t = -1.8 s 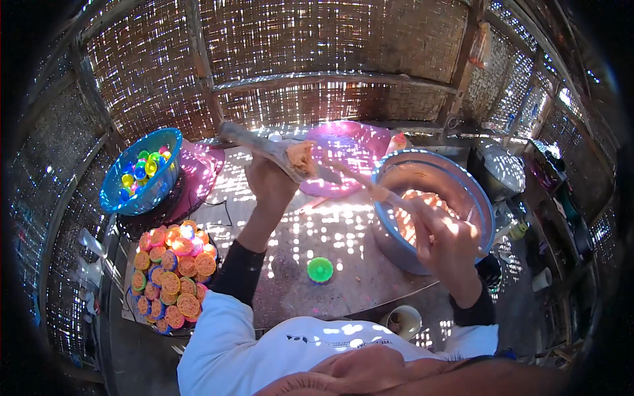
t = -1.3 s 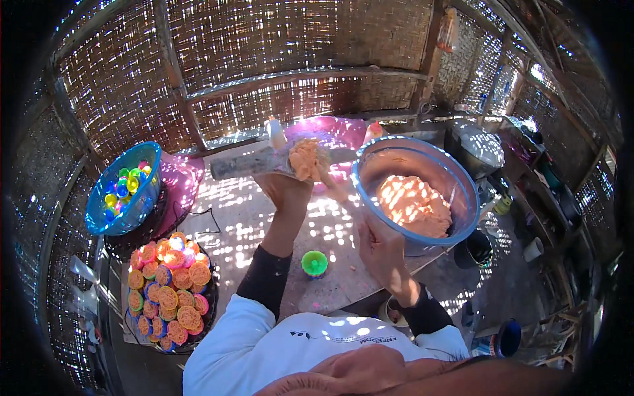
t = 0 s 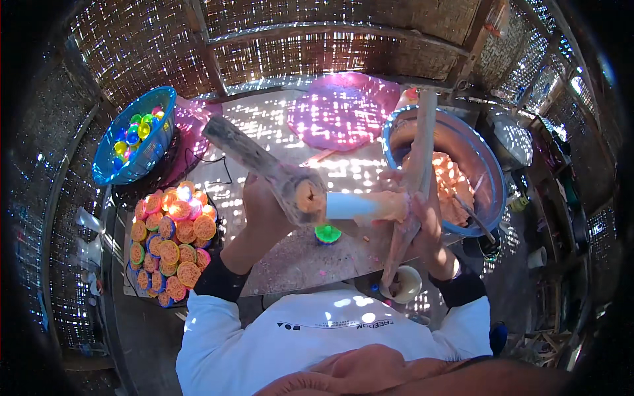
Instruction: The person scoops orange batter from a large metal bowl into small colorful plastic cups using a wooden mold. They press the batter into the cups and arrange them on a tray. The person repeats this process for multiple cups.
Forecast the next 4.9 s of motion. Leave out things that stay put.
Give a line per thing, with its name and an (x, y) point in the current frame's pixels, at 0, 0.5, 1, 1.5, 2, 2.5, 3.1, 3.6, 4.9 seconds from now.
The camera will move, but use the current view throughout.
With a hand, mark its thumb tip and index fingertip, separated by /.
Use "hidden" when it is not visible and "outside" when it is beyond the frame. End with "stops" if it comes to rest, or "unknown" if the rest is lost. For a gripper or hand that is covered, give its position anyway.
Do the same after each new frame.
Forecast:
wooden press barrel with brass nozzle: (295, 192) (348, 236) (362, 188) (331, 207) (323, 215) (327, 213) (323, 216) (340, 217) (337, 192)
wooden plunger with pale handle: (412, 203) (387, 225) (405, 178) (354, 194) (340, 202) (343, 200) (341, 204) (360, 203) (358, 185)
left hand: (311, 197)/(306, 178) (354, 249)/(352, 230) (322, 181)/(335, 123) (262, 140)/(280, 140) (263, 150)/(272, 160) (268, 148)/(273, 164) (263, 150)/(269, 164) (286, 163)/(306, 155) (320, 221)/(302, 200)
right hand: (417, 196)/(404, 162) (370, 261)/(393, 197) (417, 227)/(393, 224) (396, 209)/(389, 238) (374, 219)/(382, 244) (373, 217)/(387, 237) (370, 221)/(388, 241) (380, 227)/(379, 232) (377, 213)/(372, 226)

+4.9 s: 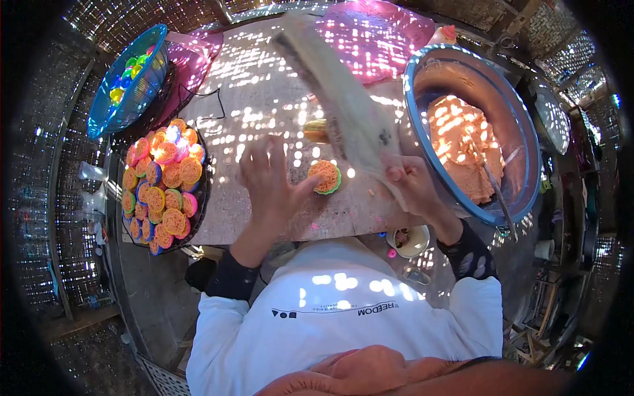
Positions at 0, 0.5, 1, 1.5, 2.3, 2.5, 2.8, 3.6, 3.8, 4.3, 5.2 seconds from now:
wooden press barrel with brass nozzle: (337, 137) (186, 198) (170, 219) (118, 270) hidden hidden hidden (134, 189) (257, 133) (337, 163) (310, 68)
wooden plunger with pale handle: (365, 131) (177, 165) (150, 196) (99, 262) (112, 285) (117, 266) (122, 244) (164, 193) (299, 136) (563, 240) outside
small green plastic cup: (324, 177) (324, 177) (325, 178) (300, 157) (175, 183) (176, 182) hidden hidden hidden hidden hidden
left hand: (314, 169)/(293, 143) (203, 166)/(184, 147) (171, 194)/(149, 186) (113, 239)/(98, 235) (116, 270)/(108, 268) (128, 250)/(117, 250) (133, 229)/(117, 229) (212, 187)/(200, 156) (275, 170)/(285, 130) (339, 200)/(364, 163) (299, 52)/(253, 11)
right hand: (383, 172)/(377, 184) (328, 198)/(327, 159) (331, 198)/(325, 153) (310, 178)/(294, 128) (192, 191)/(161, 171) (192, 191)/(162, 167) (189, 189)/(159, 168) (192, 74)/(195, 96) (267, 6)/(273, 10) (585, 232)/(601, 215) (505, 131)/(505, 131)

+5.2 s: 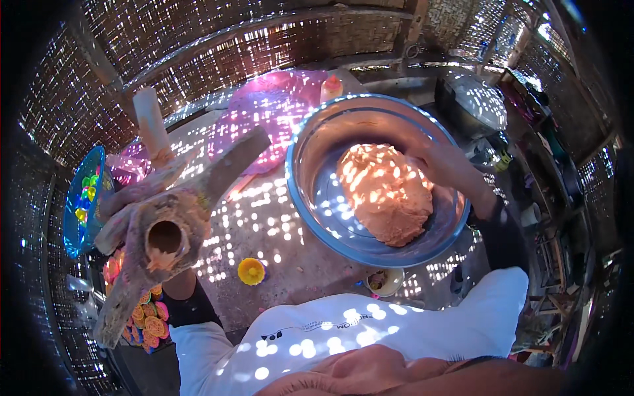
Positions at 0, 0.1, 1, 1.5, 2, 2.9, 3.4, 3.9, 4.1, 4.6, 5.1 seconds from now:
wooden press barrel with brass nozzle: (168, 233) (176, 230) (186, 236) (245, 204) (236, 204) (189, 174) (107, 246) (206, 243) (211, 255) (267, 290) (254, 250)
wooden plunger with pale handle: (161, 170) (169, 168) (181, 185) (215, 174) (210, 172) (164, 155) (177, 271) (321, 245) (300, 277) (292, 299) (305, 245)
long metal batter spatula: hidden (456, 153) (414, 155) (364, 210) (326, 219) (257, 232) (429, 232) stops
left hand: (155, 229)/(124, 204) (164, 220)/(135, 201) (179, 217)/(158, 208) (245, 188)/(228, 177) (257, 202)/(232, 179) (166, 177)/(174, 157) (127, 253)/(120, 230) (230, 248)/(223, 236) (238, 271)/(225, 248) (285, 311)/(279, 286) (182, 279)/(202, 204)
right hand: (413, 161)/(416, 159) (404, 151)/(409, 149) (378, 171)/(378, 170) (392, 216)/(392, 212) (293, 246)/(285, 228) (295, 270)/(288, 259) (322, 259)/(318, 240) (320, 259)/(300, 226) (271, 315)/(300, 228) (276, 333)/(293, 264) (319, 326)/(301, 278)

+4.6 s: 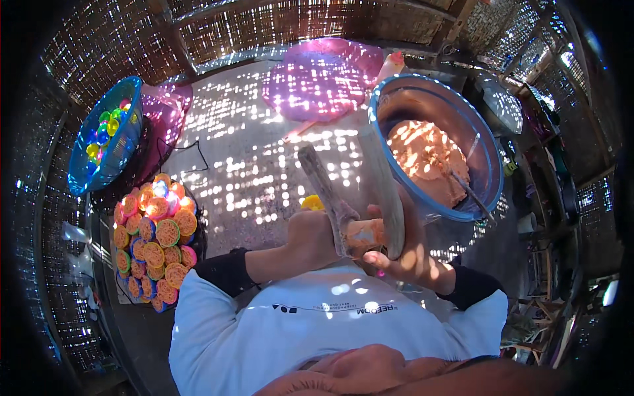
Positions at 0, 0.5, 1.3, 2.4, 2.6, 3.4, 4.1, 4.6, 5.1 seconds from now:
wooden press barrel with brass nozzle: (343, 224) (356, 171) (312, 197) (305, 191) (308, 190) (304, 199) (302, 201) (338, 200) (337, 178)
wooden plunger with pale handle: (390, 220) (419, 162) (340, 178) (326, 177) (329, 173) (327, 185) (322, 187) (366, 193) (363, 179)
left hand: (361, 245)/(355, 219) (307, 177)/(344, 103) (245, 135)/(253, 125) (241, 131)/(251, 132) (239, 126)/(250, 126) (243, 132)/(249, 137) (241, 133)/(245, 142) (306, 174)/(318, 166) (296, 210)/(286, 184)
right hand: (367, 260)/(392, 187) (442, 227)/(392, 204) (384, 197)/(378, 217) (361, 196)/(365, 211) (366, 192)/(372, 215) (359, 206)/(369, 226) (353, 207)/(373, 225) (383, 224)/(379, 227) (376, 208)/(366, 206)

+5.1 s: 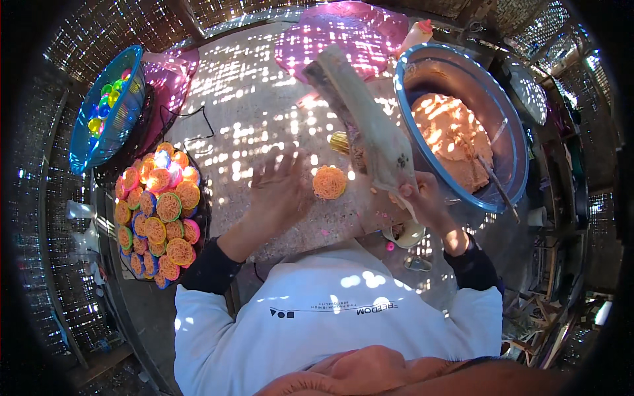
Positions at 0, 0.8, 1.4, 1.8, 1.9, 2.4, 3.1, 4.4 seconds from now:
wooden press barrel with brass nozzle: (357, 150) (201, 216) (203, 218) (197, 219) (196, 220) (194, 218) (197, 216) (137, 340)
wooden plunger with pale handle: (386, 153) (186, 183) (192, 185) (182, 188) (181, 189) (181, 187) (184, 185) (122, 348)
small yellow plastic cup: (329, 182) (330, 188) (331, 192) (328, 193) (326, 192) (331, 188) (335, 186) (158, 222)
left hand: (309, 182)/(299, 153) (207, 188)/(185, 178) (218, 201)/(197, 187) (209, 204)/(190, 191) (208, 205)/(189, 191) (205, 203)/(186, 191) (210, 198)/(190, 187) (128, 333)/(121, 334)
right hand: (398, 189)/(386, 184) (336, 196)/(318, 188) (335, 185)/(332, 183) (328, 196)/(323, 181) (327, 195)/(323, 180) (331, 178)/(330, 174) (329, 169)/(328, 168) (175, 231)/(132, 208)

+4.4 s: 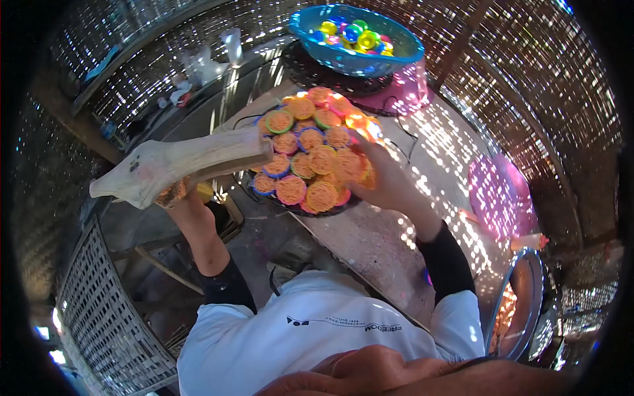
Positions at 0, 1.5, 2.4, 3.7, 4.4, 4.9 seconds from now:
wooden press barrel with brass nozzle: (180, 188) (467, 277) (459, 274) (450, 290) (466, 279) (415, 222)
wooden plunger with pale handle: (154, 170) (482, 282) (473, 278) (467, 286) (479, 281) (431, 201)
left hand: (182, 173)/(173, 163) (489, 191)/(487, 208) (467, 200)/(462, 212) (452, 257)/(446, 257) (431, 268)/(447, 246) (437, 226)/(442, 203)
right hand: (352, 187)/(355, 134) (481, 299)/(456, 313) (475, 296)/(460, 320) (467, 305)/(450, 310) (476, 300)/(459, 298) (455, 276)/(451, 265)

